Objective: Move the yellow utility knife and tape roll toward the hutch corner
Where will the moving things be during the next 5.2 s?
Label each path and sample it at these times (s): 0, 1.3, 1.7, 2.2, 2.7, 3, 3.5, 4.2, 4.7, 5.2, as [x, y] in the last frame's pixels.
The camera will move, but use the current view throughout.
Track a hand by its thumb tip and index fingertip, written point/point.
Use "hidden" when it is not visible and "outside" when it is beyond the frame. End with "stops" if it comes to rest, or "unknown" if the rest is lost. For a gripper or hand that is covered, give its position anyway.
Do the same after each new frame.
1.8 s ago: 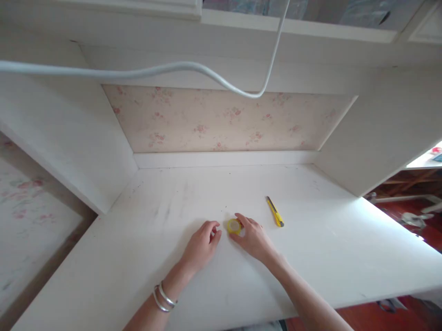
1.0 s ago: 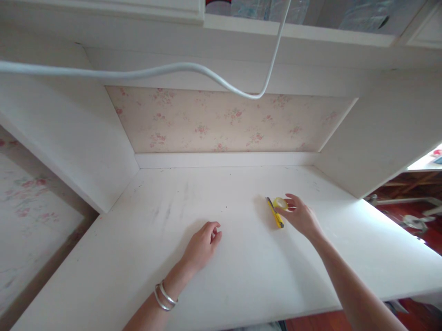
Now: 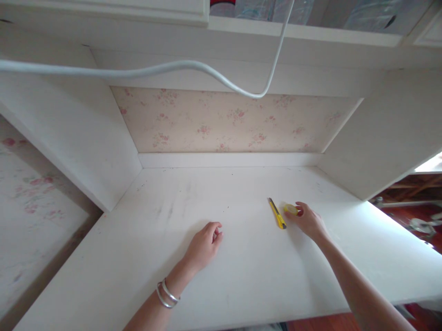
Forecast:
left hand: [221, 233]/[222, 228] [213, 238]/[221, 230] stops
right hand: [287, 211]/[295, 203] [210, 232]/[209, 243] [212, 236]/[212, 246] stops

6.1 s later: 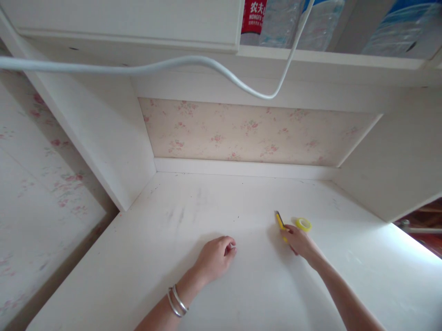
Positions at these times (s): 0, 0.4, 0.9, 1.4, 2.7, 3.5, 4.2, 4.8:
yellow utility knife: [282, 227] [226, 220] [182, 199] [169, 201] stops
yellow tape roll: [303, 223] [303, 223] [303, 223] [300, 222] [182, 194] [183, 186] [184, 180] [184, 180]
yellow tape roll: [303, 226] [303, 226] [303, 226] [299, 224] [184, 196] [195, 190] stops
left hand: [235, 249]/[237, 247] [228, 227]/[231, 231] [181, 202]/[179, 209] [166, 201]/[167, 205] [186, 189]/[183, 194] unknown
right hand: [281, 231]/[280, 231] [228, 232]/[227, 224] [288, 215]/[292, 206] [297, 224]/[297, 217] [228, 242]/[223, 235] [228, 240]/[221, 239] [227, 240]/[222, 241] [232, 250]/[223, 241]

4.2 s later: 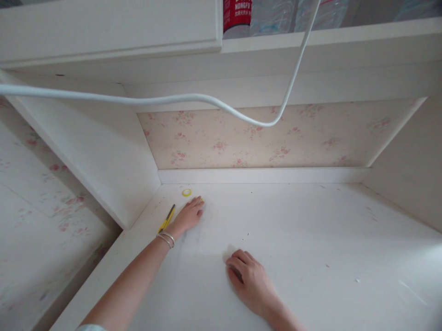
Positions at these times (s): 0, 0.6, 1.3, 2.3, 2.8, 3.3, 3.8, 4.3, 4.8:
left hand: [201, 212]/[204, 203] [253, 261]/[259, 260] [245, 262]/[252, 271] [246, 261]/[251, 269] [243, 261]/[247, 267] [243, 262]/[245, 268] [241, 259]/[243, 263] [230, 247]/[236, 251] [232, 252]/[236, 249]
right hand: [234, 269]/[227, 270] [240, 282]/[230, 269] [236, 286]/[223, 270] [238, 284]/[224, 265] [235, 281]/[225, 274] [235, 282]/[226, 275] [233, 282]/[223, 274] [230, 280]/[219, 270] [229, 280]/[219, 272]

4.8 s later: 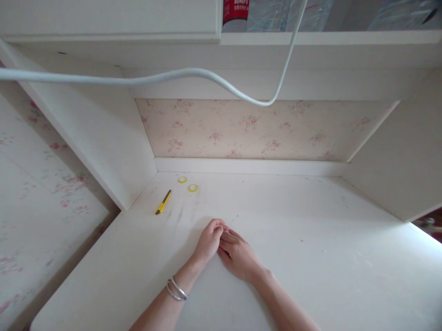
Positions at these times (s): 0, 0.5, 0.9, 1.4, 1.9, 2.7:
yellow utility knife: [164, 202] [164, 202] [164, 202] [164, 202] [164, 202] [197, 213]
left hand: [222, 226]/[225, 224] [232, 234]/[238, 235] [232, 234]/[238, 235] [232, 235]/[238, 235] [201, 212]/[203, 212] [197, 217]/[193, 219]
right hand: [219, 247]/[210, 242] [225, 251]/[217, 244] [225, 251]/[218, 248] [225, 251]/[218, 248] [222, 247]/[211, 243] [223, 241]/[215, 241]

